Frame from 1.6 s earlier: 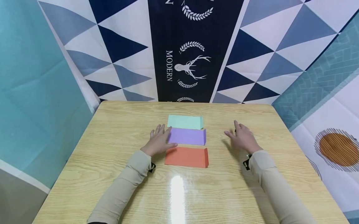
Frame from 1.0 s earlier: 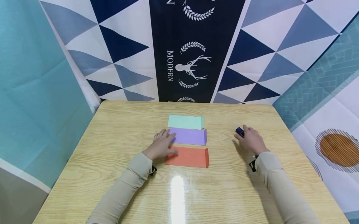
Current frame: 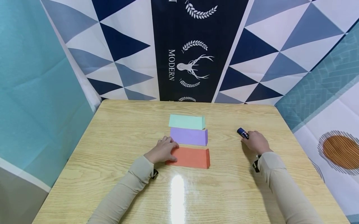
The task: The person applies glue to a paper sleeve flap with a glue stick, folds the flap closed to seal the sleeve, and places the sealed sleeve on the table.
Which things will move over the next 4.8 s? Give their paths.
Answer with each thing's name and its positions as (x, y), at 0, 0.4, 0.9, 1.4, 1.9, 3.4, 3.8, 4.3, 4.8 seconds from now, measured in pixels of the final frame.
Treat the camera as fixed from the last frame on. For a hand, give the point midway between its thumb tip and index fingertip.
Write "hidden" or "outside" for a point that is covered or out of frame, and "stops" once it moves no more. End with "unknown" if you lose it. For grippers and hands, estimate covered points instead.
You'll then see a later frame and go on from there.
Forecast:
dark blue and white glue stick: (246, 136) (247, 135) (246, 136) (243, 135) (239, 132) (217, 127) (212, 129) (205, 132) (204, 134)
dark blue glue stick cap: (240, 131) (240, 131) (240, 131) (237, 130) (232, 126) (209, 121) (203, 123) (196, 127) (194, 129)
left hand: (184, 154) (184, 155) (185, 155) (184, 155) (185, 155) (184, 155) (184, 155) (184, 155) (184, 144)
right hand: (251, 137) (253, 140) (253, 141) (248, 140) (244, 134) (222, 129) (216, 131) (209, 135) (207, 136)

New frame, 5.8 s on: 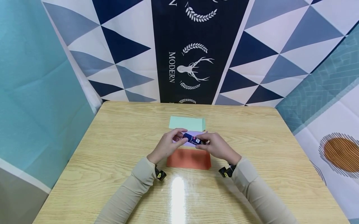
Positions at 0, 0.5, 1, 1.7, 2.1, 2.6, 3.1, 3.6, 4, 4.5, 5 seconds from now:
dark blue and white glue stick: (197, 141) (195, 143) (193, 142) (191, 137) (189, 137) (193, 139) (193, 139) (195, 140) (197, 140) (198, 140) (200, 140)
dark blue glue stick cap: (187, 136) (185, 138) (183, 136) (182, 131) (180, 132) (182, 133) (183, 135) (182, 134) (182, 134) (181, 134) (178, 134)
right hand: (200, 143) (199, 146) (196, 145) (194, 138) (194, 140) (196, 140) (196, 141) (198, 141) (200, 143) (201, 142) (203, 141)

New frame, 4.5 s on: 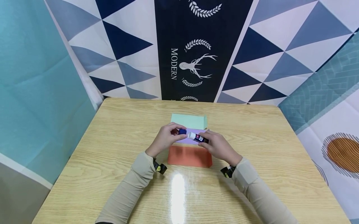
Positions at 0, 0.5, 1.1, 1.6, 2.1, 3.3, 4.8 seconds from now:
dark blue and white glue stick: (200, 138) (201, 138) (206, 137) (211, 136) (216, 137) (228, 141) (229, 142)
dark blue glue stick cap: (182, 132) (180, 132) (180, 133) (181, 133) (184, 133) (207, 134) (216, 142)
left hand: (192, 133) (189, 132) (188, 134) (188, 134) (191, 133) (214, 135) (223, 141)
right hand: (203, 141) (205, 139) (209, 139) (214, 138) (219, 139) (231, 142) (233, 142)

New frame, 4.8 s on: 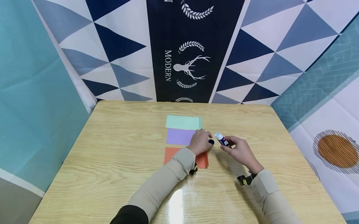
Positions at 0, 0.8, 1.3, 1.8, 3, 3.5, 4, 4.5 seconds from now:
dark blue and white glue stick: (224, 142) (221, 140) (217, 138) (211, 138) (198, 142) (195, 143) stops
left hand: (218, 141) (213, 138) (206, 136) (200, 136) (194, 136) (196, 140) stops
right hand: (228, 142) (224, 141) (220, 139) (214, 139) (201, 143) (198, 145) stops

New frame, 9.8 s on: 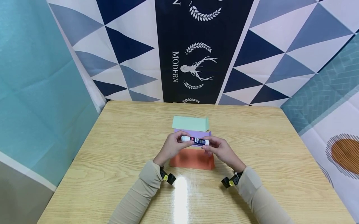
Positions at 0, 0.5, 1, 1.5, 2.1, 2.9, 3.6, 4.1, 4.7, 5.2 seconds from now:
dark blue and white glue stick: (196, 141) (196, 142) (197, 143) (199, 144) (202, 145) (208, 146) (210, 146) (210, 147) (209, 149) (209, 151)
left hand: (198, 140) (199, 142) (199, 145) (202, 148) (204, 149) (202, 157) (200, 159) (198, 160) (200, 159) (203, 160)
right hand: (207, 143) (208, 144) (209, 142) (206, 141) (205, 146) (212, 146) (214, 146) (214, 148) (214, 150) (213, 152)

